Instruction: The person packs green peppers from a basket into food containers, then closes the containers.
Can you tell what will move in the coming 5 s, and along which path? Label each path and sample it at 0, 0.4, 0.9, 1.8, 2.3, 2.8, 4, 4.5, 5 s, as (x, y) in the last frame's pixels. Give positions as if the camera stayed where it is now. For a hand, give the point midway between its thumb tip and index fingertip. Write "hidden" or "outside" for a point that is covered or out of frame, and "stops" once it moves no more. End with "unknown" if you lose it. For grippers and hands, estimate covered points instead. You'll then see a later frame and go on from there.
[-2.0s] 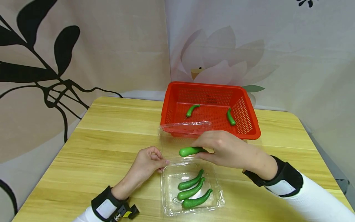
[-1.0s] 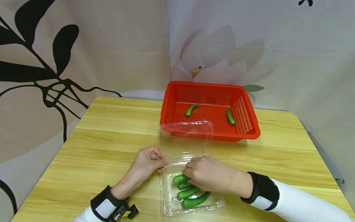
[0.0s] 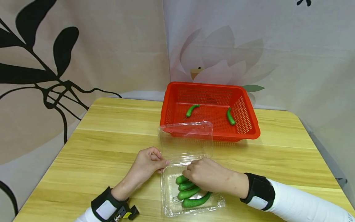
green pepper: (183, 179) (183, 176) (183, 175) (189, 174) stops
green pepper: (230, 117) (230, 117) (230, 117) (230, 117) (230, 117) (230, 117) hidden hidden (219, 120)
right hand: (190, 178) (188, 175) (186, 174) (196, 113) (210, 92) (218, 102) unknown

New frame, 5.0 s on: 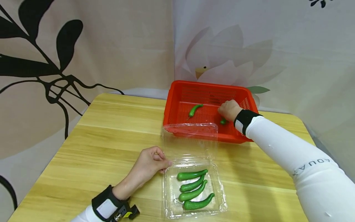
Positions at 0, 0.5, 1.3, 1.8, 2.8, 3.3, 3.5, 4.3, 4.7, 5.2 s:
green pepper: (224, 121) (216, 115) (218, 96) (221, 100) (218, 108) (214, 120) (211, 127) (196, 160) (190, 174) (188, 180)
right hand: (223, 116) (216, 116) (218, 101) (220, 105) (217, 113) (212, 126) (209, 133) (194, 163) (190, 177) (192, 183)

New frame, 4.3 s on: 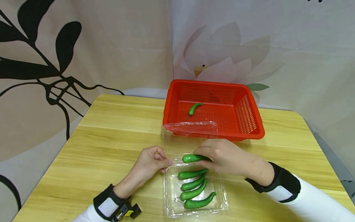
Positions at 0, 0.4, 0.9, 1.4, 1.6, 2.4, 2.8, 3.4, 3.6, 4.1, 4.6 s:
green pepper: (195, 158) (190, 173) (188, 178) (187, 180) (187, 180) (187, 179) (188, 178) (192, 177) stops
right hand: (194, 161) (189, 175) (192, 182) (193, 182) (193, 182) (192, 180) (192, 177) (195, 122) (197, 103) (197, 97) (193, 106)

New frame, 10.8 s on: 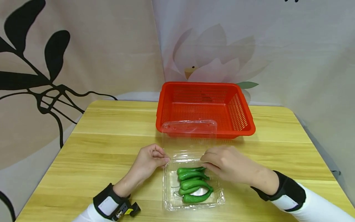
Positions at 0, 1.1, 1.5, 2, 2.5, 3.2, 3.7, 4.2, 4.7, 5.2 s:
clear plastic clamshell container: (192, 169) (195, 164) (196, 164) (196, 164) (199, 168) (198, 166) (198, 164) (198, 163) stops
left hand: (165, 158) (170, 151) (171, 149) (170, 148) (170, 154) (169, 153) (169, 168) (171, 174) stops
right hand: (200, 165) (219, 125) (222, 128) (225, 135) (228, 152) (226, 171) (227, 177) (224, 181) (225, 174) (225, 177)

